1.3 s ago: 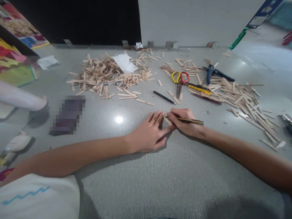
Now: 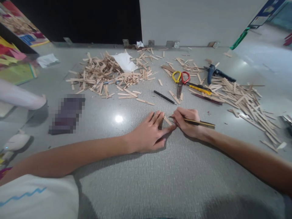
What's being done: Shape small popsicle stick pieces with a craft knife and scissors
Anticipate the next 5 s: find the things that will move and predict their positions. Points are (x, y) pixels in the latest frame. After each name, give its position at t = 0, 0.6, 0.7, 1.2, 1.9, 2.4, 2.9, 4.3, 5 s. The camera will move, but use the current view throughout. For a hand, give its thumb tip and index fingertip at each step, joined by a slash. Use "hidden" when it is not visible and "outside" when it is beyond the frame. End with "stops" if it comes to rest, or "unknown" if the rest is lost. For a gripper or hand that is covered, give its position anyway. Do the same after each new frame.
gold-handled craft knife: (193, 122) (186, 121) (186, 121) (186, 118) (186, 121) (187, 126) (189, 127) (187, 121) (188, 123)
right hand: (172, 112)/(179, 122) (166, 116)/(172, 123) (165, 116)/(172, 122) (165, 114)/(172, 121) (166, 114)/(177, 122) (168, 116)/(177, 124) (169, 117)/(178, 126) (165, 113)/(177, 122) (168, 114)/(178, 123)

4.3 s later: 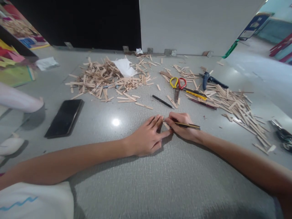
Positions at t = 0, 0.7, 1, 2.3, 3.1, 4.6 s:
gold-handled craft knife: (184, 125) (185, 126) (187, 128) (187, 126) (184, 124) (189, 129)
left hand: (161, 141)/(172, 131) (163, 143)/(171, 126) (162, 142)/(167, 124) (163, 142)/(173, 128) (163, 142)/(172, 128) (164, 149)/(176, 133)
right hand: (164, 117)/(174, 125) (166, 118)/(176, 126) (167, 119)/(176, 128) (168, 119)/(177, 128) (164, 117)/(176, 125) (170, 120)/(179, 129)

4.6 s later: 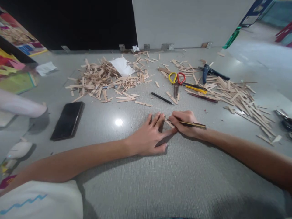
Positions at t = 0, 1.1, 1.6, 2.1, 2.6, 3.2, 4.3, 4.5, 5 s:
gold-handled craft knife: (189, 124) (189, 129) (192, 128) (183, 129) (183, 128) (173, 116) (175, 123) stops
popsicle stick with a slot: (169, 123) (163, 117) (154, 100) (174, 107) (177, 110) (161, 117) (163, 122) stops
left hand: (166, 146)/(177, 129) (161, 122)/(160, 129) (152, 109)/(150, 118) (163, 115)/(165, 127) (164, 118)/(170, 121) (152, 117)/(152, 122) (157, 122)/(154, 127) (158, 123)/(154, 128) (159, 124)/(155, 129)
right hand: (169, 117)/(179, 125) (172, 124)/(169, 129) (176, 120)/(172, 125) (169, 122)/(166, 125) (168, 122)/(167, 126) (175, 113)/(167, 104) (184, 127)/(171, 120) stops

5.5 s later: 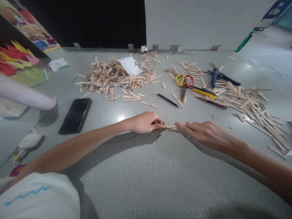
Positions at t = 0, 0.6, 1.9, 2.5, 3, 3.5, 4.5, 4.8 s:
gold-handled craft knife: (179, 128) (177, 127) (212, 123) (196, 123) (188, 122) (177, 127) stops
popsicle stick with a slot: (168, 127) (168, 126) (185, 112) (184, 114) (173, 121) (169, 126) (170, 124) (169, 123)
left hand: (162, 127)/(158, 133) (159, 126)/(155, 132) (168, 112)/(169, 123) (170, 116)/(168, 125) (165, 118)/(163, 128) (163, 124)/(159, 131) (161, 124)/(158, 132) (160, 125)/(158, 131)
right hand: (192, 129)/(176, 126) (185, 125)/(181, 130) (247, 136)/(231, 118) unknown

